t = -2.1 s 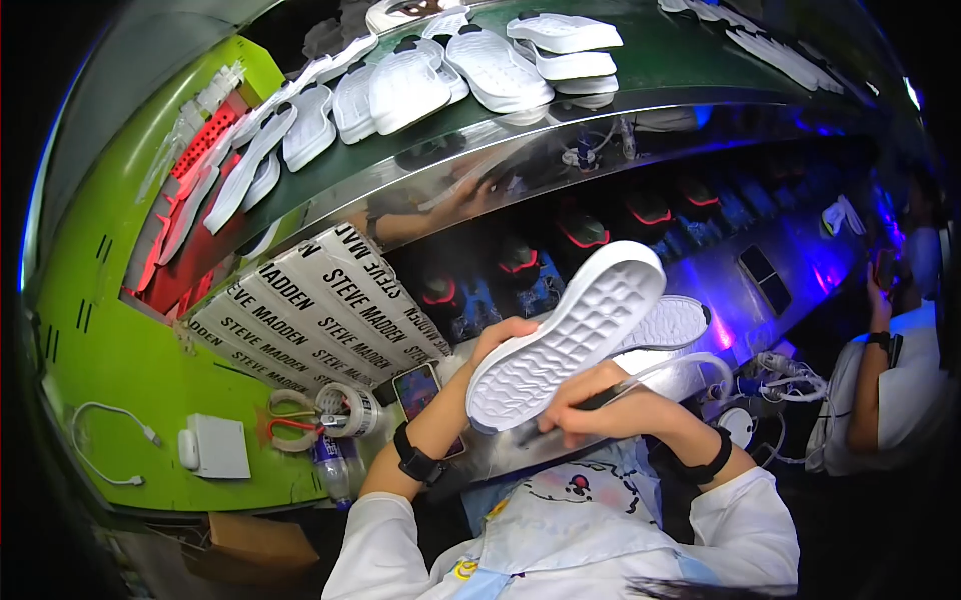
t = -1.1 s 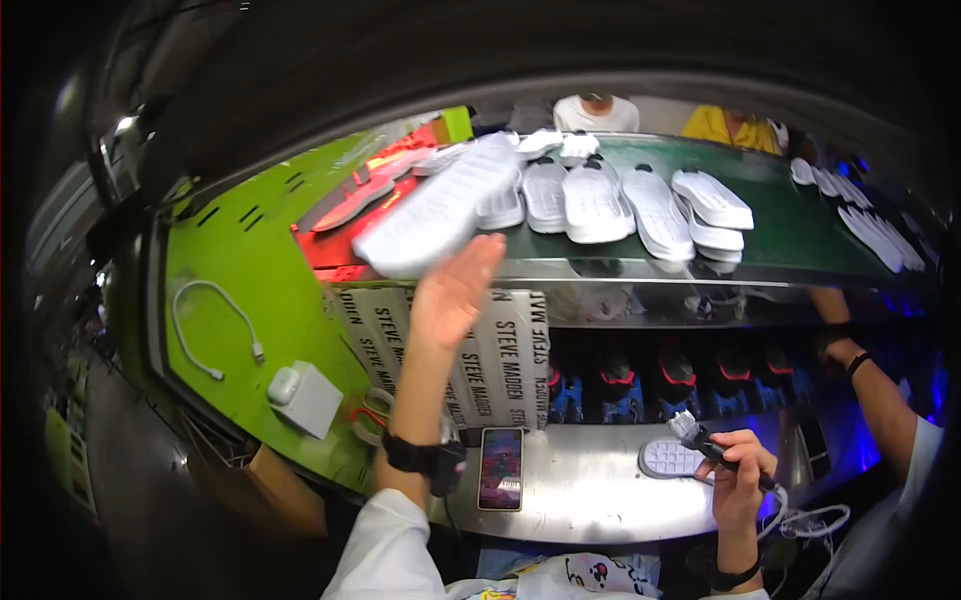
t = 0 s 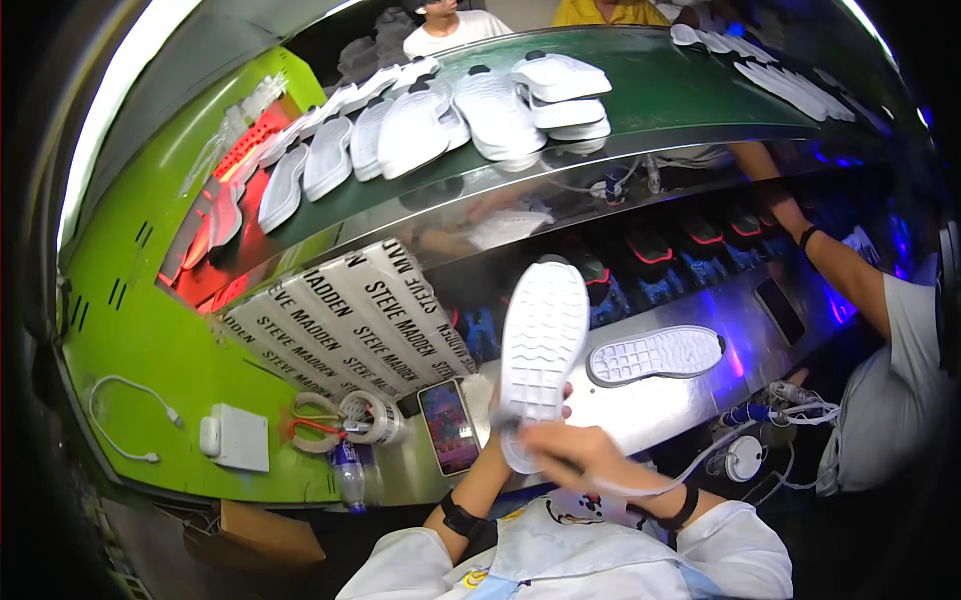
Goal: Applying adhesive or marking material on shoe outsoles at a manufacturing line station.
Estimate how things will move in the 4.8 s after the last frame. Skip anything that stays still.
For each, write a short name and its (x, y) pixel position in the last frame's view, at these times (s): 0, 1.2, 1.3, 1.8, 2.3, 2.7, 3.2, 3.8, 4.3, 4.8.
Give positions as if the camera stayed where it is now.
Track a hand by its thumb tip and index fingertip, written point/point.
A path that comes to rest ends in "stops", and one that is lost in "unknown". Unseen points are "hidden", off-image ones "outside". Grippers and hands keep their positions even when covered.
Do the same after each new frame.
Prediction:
black glue brush with tube: (548, 447) (554, 438) (570, 408) (569, 438) (622, 428) (629, 418) (642, 370) (662, 371) (672, 363) (675, 357)
white shoe sole: (541, 360) (539, 358) (538, 355) (562, 344) (564, 399) (510, 349) (200, 231) stops
white shoe sole: (282, 187) (282, 187) (282, 187) (282, 187) (282, 187) (282, 187) (258, 203) (282, 178) (289, 164) (261, 168)
white shoe sole: (327, 157) (327, 157) (327, 157) (327, 157) (327, 157) (327, 157) (327, 157) (288, 203) (297, 185) (246, 176)
left hand: (507, 371)/(551, 364) (518, 370)/(551, 342) (509, 357)/(559, 335) (527, 341)/(575, 346) (571, 367)/(581, 391) (472, 334)/(502, 334) (260, 232)/(247, 226) (294, 223)/(277, 195) (292, 198)/(269, 178) (274, 182)/(250, 156)
right hand: (542, 461)/(531, 445) (555, 423)/(546, 408) (551, 438)/(539, 422) (557, 444)/(547, 443) (602, 441)/(592, 439) (649, 405)/(633, 409) (663, 364)/(639, 368) (681, 357)/(658, 361) (692, 349)/(669, 351) (694, 345)/(673, 345)

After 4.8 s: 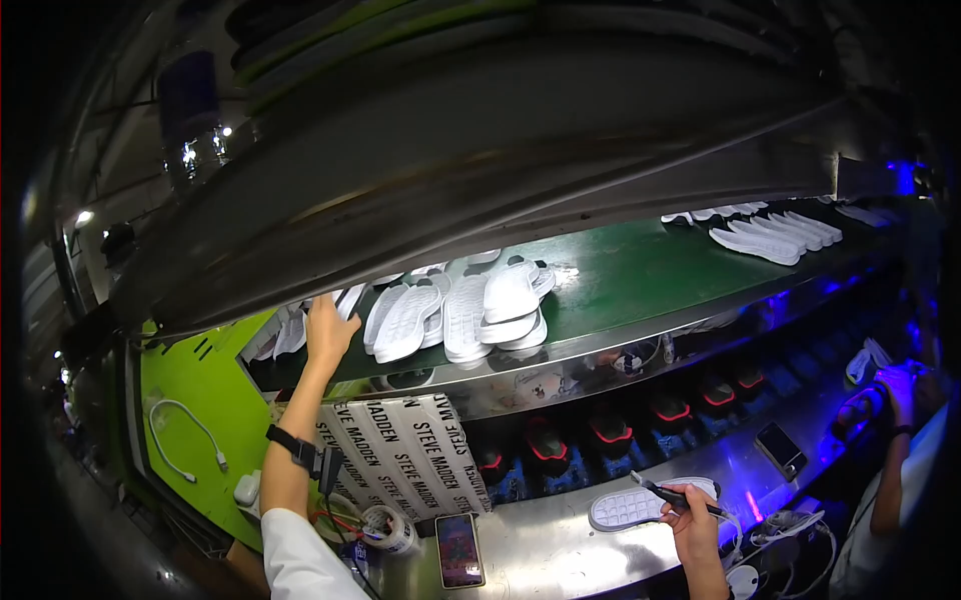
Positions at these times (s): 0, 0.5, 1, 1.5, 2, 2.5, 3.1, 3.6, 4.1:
black glue brush with tube: (676, 499) (682, 495) (672, 495) (679, 487) (677, 475) (679, 478) (592, 532) (558, 573) (597, 541)
white shoe sole: (348, 300) (662, 252) (671, 260) stops
white shoe sole: (333, 301) (634, 265) (649, 275) stops
white shoe sole: (381, 316) (381, 316) (402, 305) (488, 287) (425, 382) (391, 336) (566, 528) (583, 530) (558, 516)
white shoe sole: (405, 321) (405, 321) (405, 321) (518, 274) (496, 343) (516, 321) stops
white shoe sole: (432, 318) (432, 318) (432, 318) (538, 264) (464, 303) stops
white shoe sole: (466, 315) (466, 315) (466, 315) (563, 280) (560, 297) stops
white shoe sole: (510, 289) (510, 289) (510, 289) (613, 287) (620, 290) stops
white shoe sole: (509, 328) (509, 328) (509, 328) (589, 313) stops
white shoe sole: (526, 339) (526, 339) (526, 339) (594, 328) stops
left hand: (358, 316)/(342, 288) (677, 267)/(675, 244) (376, 324)/(359, 325) (481, 279)/(476, 276) (409, 372)/(414, 344) (382, 360)/(393, 332) (532, 530)/(565, 525) (553, 512)/(580, 523) (532, 510)/(581, 507)
right hand: (693, 488)/(675, 490) (694, 488)/(680, 488) (692, 488)/(679, 489) (685, 490)/(683, 479) (685, 480)/(683, 467) (693, 482)/(690, 472) (576, 541)/(573, 529) (550, 582)/(536, 574) (588, 543)/(581, 531)

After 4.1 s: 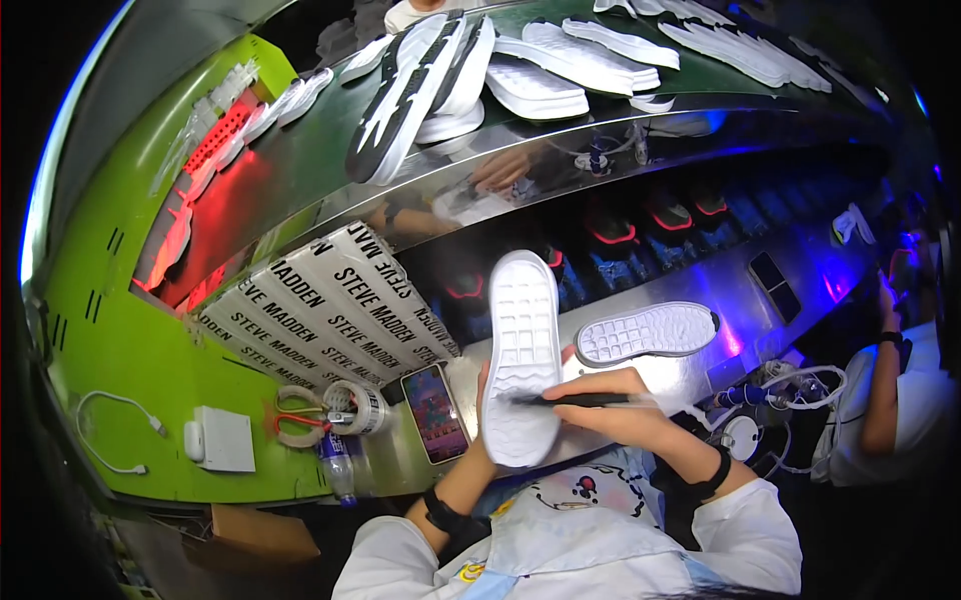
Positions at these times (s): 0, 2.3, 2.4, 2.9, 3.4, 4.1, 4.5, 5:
black glue brush with tube: (578, 399) (665, 361) (674, 352) (528, 428) (535, 436) (556, 368) (553, 406) (565, 432)
white shoe sole: (522, 357) (185, 235) stops
white shoe sole: (402, 99) (302, 125) (248, 165) (512, 370) (550, 373) (526, 366) (513, 336) (573, 371)
left hand: (492, 360)/(548, 348) (327, 125)/(313, 92) (249, 184)/(278, 132) (468, 388)/(513, 374) (507, 358)/(537, 368) (488, 371)/(537, 355) (479, 338)/(538, 326) (551, 344)/(573, 369)
right hand: (568, 403)/(557, 387) (666, 380)/(669, 349) (672, 372)/(676, 343) (521, 436)/(514, 416) (526, 452)/(508, 446) (548, 382)/(541, 364) (528, 432)/(516, 426) (552, 448)/(540, 445)

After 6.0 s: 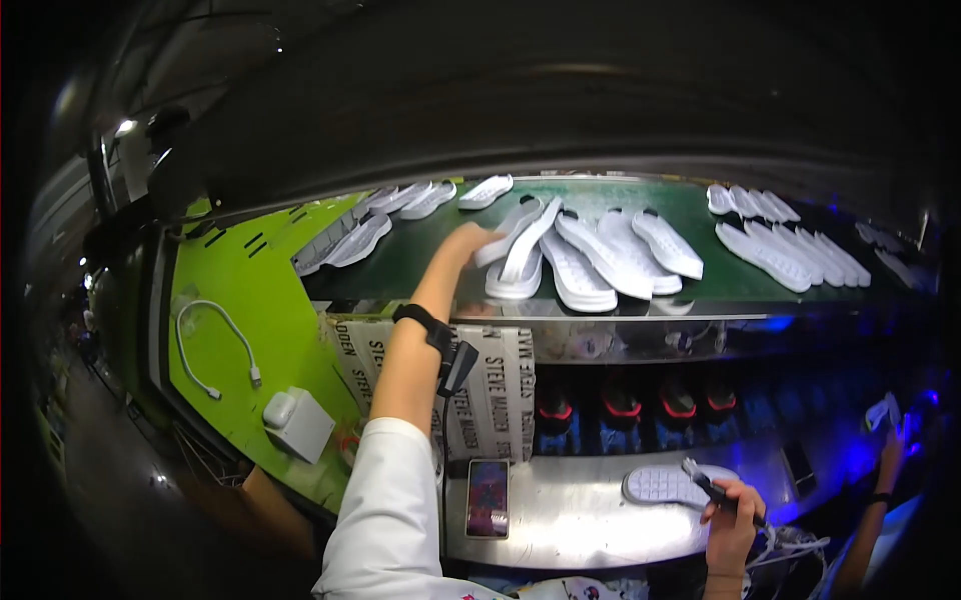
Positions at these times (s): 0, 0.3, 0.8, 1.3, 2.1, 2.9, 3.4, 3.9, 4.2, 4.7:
black glue brush with tube: (718, 493) (704, 482) (582, 535) (580, 538) (583, 525) (613, 518) (650, 515) (676, 511) (652, 517) (707, 485)
white shoe sole: (508, 232) (449, 245) (585, 489) (608, 475) (595, 467) (628, 466) (612, 486) (589, 486) (586, 451) (356, 248)
white shoe sole: (529, 240) (529, 240) (529, 240) (529, 240) (529, 240) (529, 240) (529, 240) (529, 240) (529, 240) (468, 248)
white shoe sole: (514, 277) (514, 277) (514, 277) (514, 277) (514, 277) (514, 277) (514, 277) (514, 277) (514, 277) (446, 280)
left hand: (497, 240)/(484, 246) (420, 253)/(414, 229) (536, 492)/(571, 491) (574, 460)/(603, 478) (558, 461)/(607, 455) (610, 446)/(639, 467) (615, 469)/(625, 476) (591, 475)/(591, 485) (561, 436)/(593, 437) (452, 225)/(465, 241)
right hand: (749, 494)/(729, 494) (704, 496)/(710, 476) (572, 535)/(570, 524) (574, 545)/(562, 534) (577, 524)/(577, 510) (600, 527)/(590, 524) (632, 526)/(623, 523) (673, 513)/(663, 516) (678, 523)/(664, 520) (736, 481)/(713, 488)

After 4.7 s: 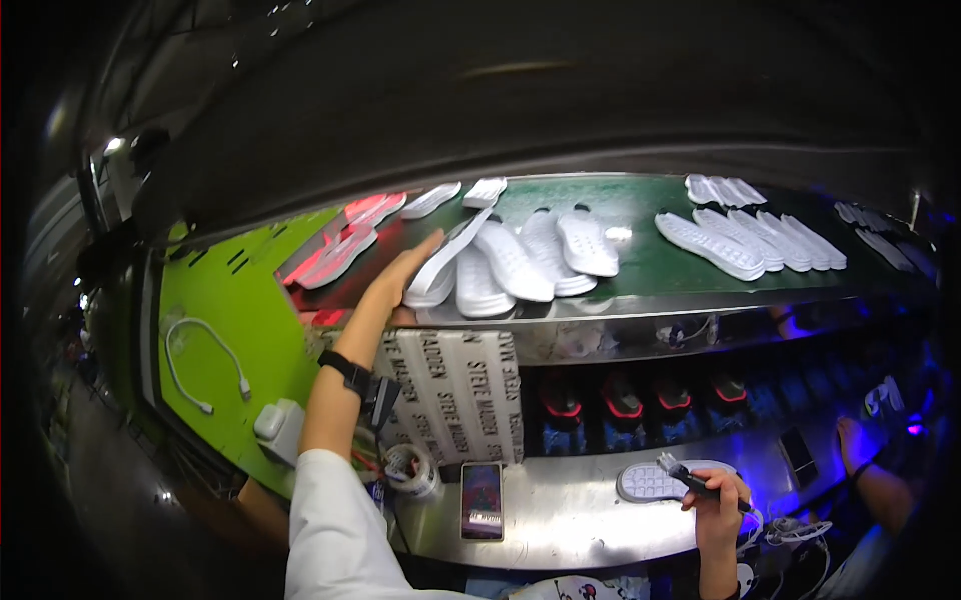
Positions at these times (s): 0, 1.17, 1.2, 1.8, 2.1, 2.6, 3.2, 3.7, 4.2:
black glue brush with tube: (701, 484) (693, 490) (680, 503) (560, 537) (580, 533) (627, 511) (593, 509) (607, 534) (658, 529)
white shoe sole: (449, 253) (611, 276) stops
white shoe sole: (429, 286) (527, 402) (535, 427) (575, 459) (612, 489) (602, 464) (590, 451) (627, 480) (612, 493)
left hand: (433, 231)/(448, 246) (463, 400)/(526, 395) (468, 438)/(532, 440) (538, 467)/(582, 470) (588, 479)/(608, 489) (567, 457)/(615, 455) (567, 448)/(612, 451) (610, 460)/(633, 482) (619, 472)/(618, 492)
right hand: (731, 480)/(707, 488) (685, 506)/(690, 489) (671, 513)/(675, 496) (554, 546)/(550, 534) (571, 545)/(561, 534) (618, 520)/(614, 504) (575, 528)/(567, 514) (591, 540)/(583, 537) (647, 533)/(641, 532)

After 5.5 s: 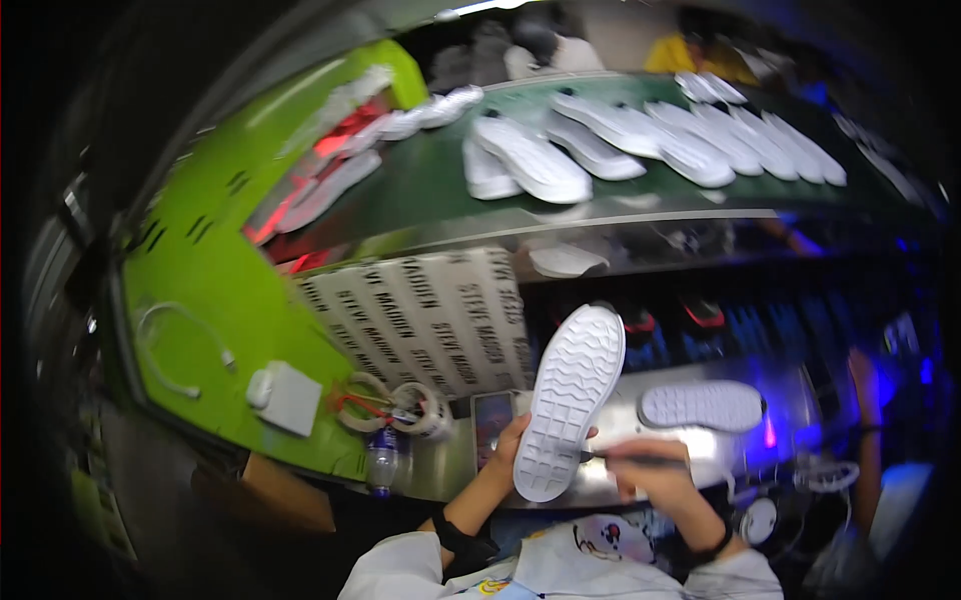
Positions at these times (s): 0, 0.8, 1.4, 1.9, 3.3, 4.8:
black glue brush with tube: (628, 457) (597, 474) (667, 404) (615, 450) (724, 422) (603, 470)
white shoe sole: (569, 400) (628, 427) (610, 395) (606, 370) (390, 204) (356, 201)
white shoe sole: (533, 157) (533, 157) (533, 157) (533, 157) (533, 157) (630, 400)
left hand: (527, 412)/(575, 396) (615, 393)/(631, 417) (565, 394)/(626, 395) (571, 368)/(622, 366) (380, 248)/(419, 231) (597, 376)/(628, 395)
right hand: (614, 471)/(609, 460) (588, 487)/(575, 479) (640, 410)/(642, 391) (594, 456)/(584, 448) (757, 428)/(721, 434) (600, 481)/(586, 469)

